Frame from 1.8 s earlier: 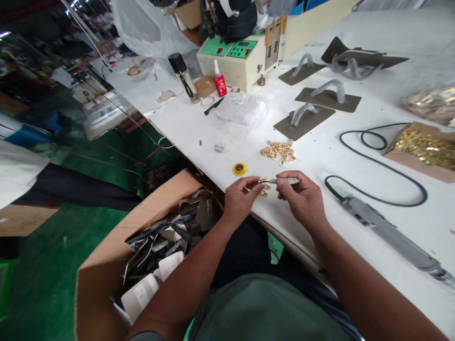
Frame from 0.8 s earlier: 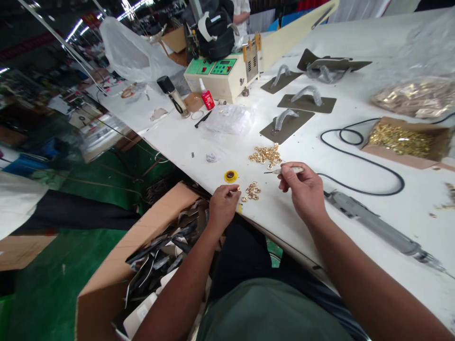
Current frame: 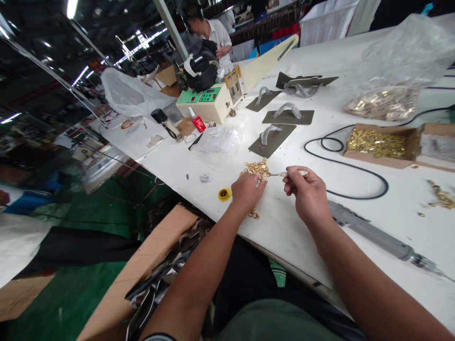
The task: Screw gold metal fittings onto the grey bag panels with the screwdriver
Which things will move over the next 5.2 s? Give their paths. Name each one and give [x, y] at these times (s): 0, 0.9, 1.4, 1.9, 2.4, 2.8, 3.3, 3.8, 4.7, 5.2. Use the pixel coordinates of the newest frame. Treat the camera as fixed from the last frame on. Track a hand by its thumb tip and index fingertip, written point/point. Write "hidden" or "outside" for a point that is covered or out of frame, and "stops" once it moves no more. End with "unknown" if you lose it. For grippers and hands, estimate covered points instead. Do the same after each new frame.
small silver screwdriver: [289, 173] [234, 192] [233, 192] [231, 191] [249, 194] [249, 195] [248, 199] [250, 199] [286, 169] [286, 170]
small gold metal fitting: hidden [227, 210] [225, 210] [225, 210] [230, 206] [235, 205] [238, 205] [238, 206] hidden hidden
left hand: [264, 182]/[260, 182] [231, 212]/[231, 208] [230, 210]/[230, 206] [229, 210]/[229, 206] [227, 204]/[230, 198] [237, 206]/[236, 200] [241, 208]/[232, 195] [239, 210]/[234, 195] [248, 188]/[247, 182] [250, 177]/[251, 174]
right hand: [289, 168]/[287, 173] [230, 196]/[235, 192] [229, 195]/[231, 193] [227, 195]/[230, 193] [246, 194]/[250, 193] [245, 196]/[248, 194] [242, 201]/[246, 200] [244, 198]/[249, 200] [286, 164]/[286, 171] [286, 163]/[285, 171]

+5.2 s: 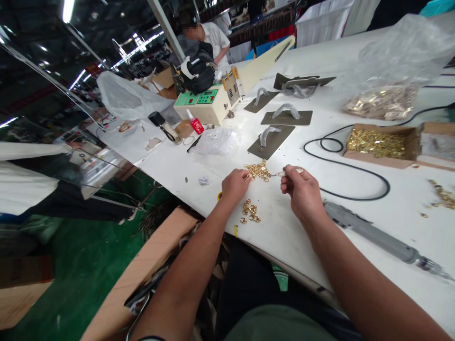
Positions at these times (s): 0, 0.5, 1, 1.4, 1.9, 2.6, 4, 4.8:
small silver screwdriver: [287, 172] [254, 189] [233, 192] [232, 194] [230, 195] [246, 199] [262, 189] [286, 171]
small gold metal fitting: [251, 176] [223, 208] [225, 213] [225, 212] [223, 211] [234, 208] [239, 214] hidden
left hand: [250, 179]/[251, 177] [225, 208]/[225, 202] [228, 214]/[229, 208] [227, 213]/[228, 208] [226, 213]/[227, 208] [236, 211]/[234, 207] [239, 215]/[240, 214] [251, 179]/[250, 180]
right hand: [287, 166]/[285, 173] [251, 190]/[255, 188] [230, 196]/[230, 193] [228, 198]/[229, 195] [224, 199]/[229, 196] [242, 201]/[245, 197] [259, 187]/[262, 190] [283, 168]/[283, 173]

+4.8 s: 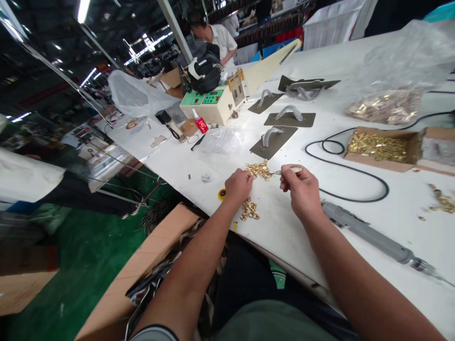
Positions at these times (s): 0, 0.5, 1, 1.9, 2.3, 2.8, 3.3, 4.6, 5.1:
small silver screwdriver: [287, 170] [266, 185] [232, 190] [230, 190] [241, 194] [250, 195] [249, 198] [251, 200] [268, 185]
small gold metal fitting: [252, 175] [234, 206] [225, 211] [223, 210] [228, 204] [233, 205] [237, 205] [239, 206] [240, 211]
left hand: [252, 178]/[251, 179] [235, 208]/[235, 205] [228, 213]/[228, 210] [225, 210]/[226, 208] [228, 204]/[230, 201] [231, 202]/[234, 199] [239, 208]/[238, 201] [238, 209]/[241, 205] [238, 212]/[241, 211]
right hand: [283, 167]/[283, 172] [260, 185]/[265, 183] [228, 194]/[229, 192] [225, 193]/[230, 192] [239, 194]/[244, 193] [248, 195]/[251, 192] [244, 200]/[248, 197] [244, 201]/[251, 200] [266, 180]/[268, 184]

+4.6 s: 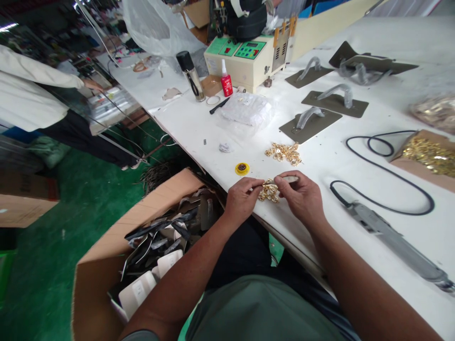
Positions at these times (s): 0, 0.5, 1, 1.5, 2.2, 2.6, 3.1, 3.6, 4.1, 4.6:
small silver screwdriver: [282, 180] [308, 168] [336, 158] [335, 158] [258, 163] [257, 168] [260, 166] [261, 167] [279, 170] [280, 175]
small gold metal fitting: hidden hidden hidden [283, 155] hidden hidden hidden hidden [251, 179] [259, 180]
left hand: [261, 187]/[266, 183] [257, 189]/[260, 189] [278, 168]/[278, 167] [285, 155]/[282, 160] [249, 187]/[250, 186] [246, 184]/[248, 184] [245, 183]/[246, 183] [245, 182]/[247, 182] [252, 181]/[254, 181] [259, 182]/[261, 181]
right hand: [274, 179]/[278, 180] [309, 162]/[306, 167] [338, 152]/[333, 158] [337, 151]/[330, 157] [253, 166]/[255, 165] [253, 170]/[254, 170] [254, 167]/[256, 167] [255, 169]/[256, 170] [276, 172]/[278, 168] [277, 174]/[277, 176]

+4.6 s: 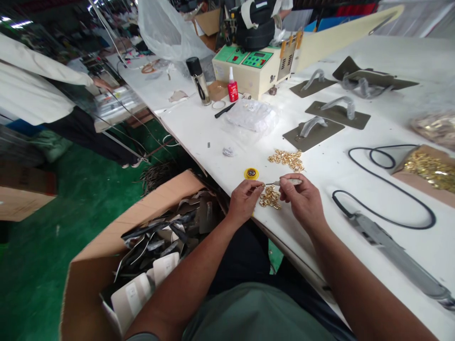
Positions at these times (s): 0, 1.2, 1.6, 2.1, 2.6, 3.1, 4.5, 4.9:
small silver screwdriver: [284, 182] [317, 171] [338, 164] [336, 165] [307, 173] [292, 181] [318, 171] [335, 166]
small gold metal fitting: hidden hidden hidden [297, 168] [280, 178] [272, 188] [260, 191] hidden
left hand: [262, 188]/[265, 186] [267, 192]/[268, 188] [296, 174]/[295, 171] [295, 171]/[297, 172] [284, 179]/[280, 178] [275, 191]/[270, 187] [258, 194]/[259, 191] [292, 173]/[290, 170]
right hand: [282, 181]/[281, 182] [316, 165]/[314, 170] [341, 159]/[336, 164] [339, 158]/[334, 164] [309, 169]/[305, 172] [290, 179]/[289, 182] [318, 165]/[315, 170] [339, 159]/[333, 164]

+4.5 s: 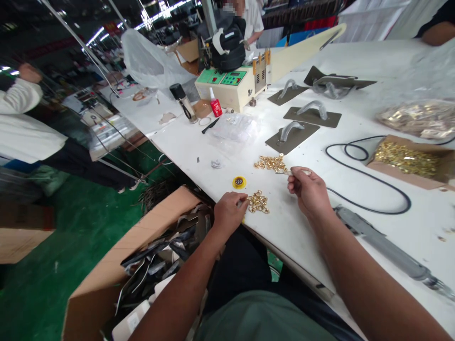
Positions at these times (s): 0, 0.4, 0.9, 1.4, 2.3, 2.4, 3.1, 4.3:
small silver screwdriver: [294, 173] [307, 167] [308, 162] [288, 172] [272, 187] [272, 187] [269, 188] [221, 164]
small gold metal fitting: hidden hidden [278, 163] [259, 184] [253, 193] [253, 193] [250, 195] hidden
left hand: [246, 202]/[247, 199] [274, 178]/[272, 175] [274, 168]/[276, 171] [262, 181]/[259, 181] [254, 194]/[252, 192] [254, 194]/[253, 192] [251, 195]/[249, 194] [213, 174]/[212, 167]
right hand: [292, 168]/[292, 172] [308, 160]/[306, 165] [312, 156]/[305, 164] [289, 169]/[286, 171] [266, 186]/[269, 187] [266, 186]/[269, 187] [265, 190]/[266, 188] [219, 165]/[219, 164]

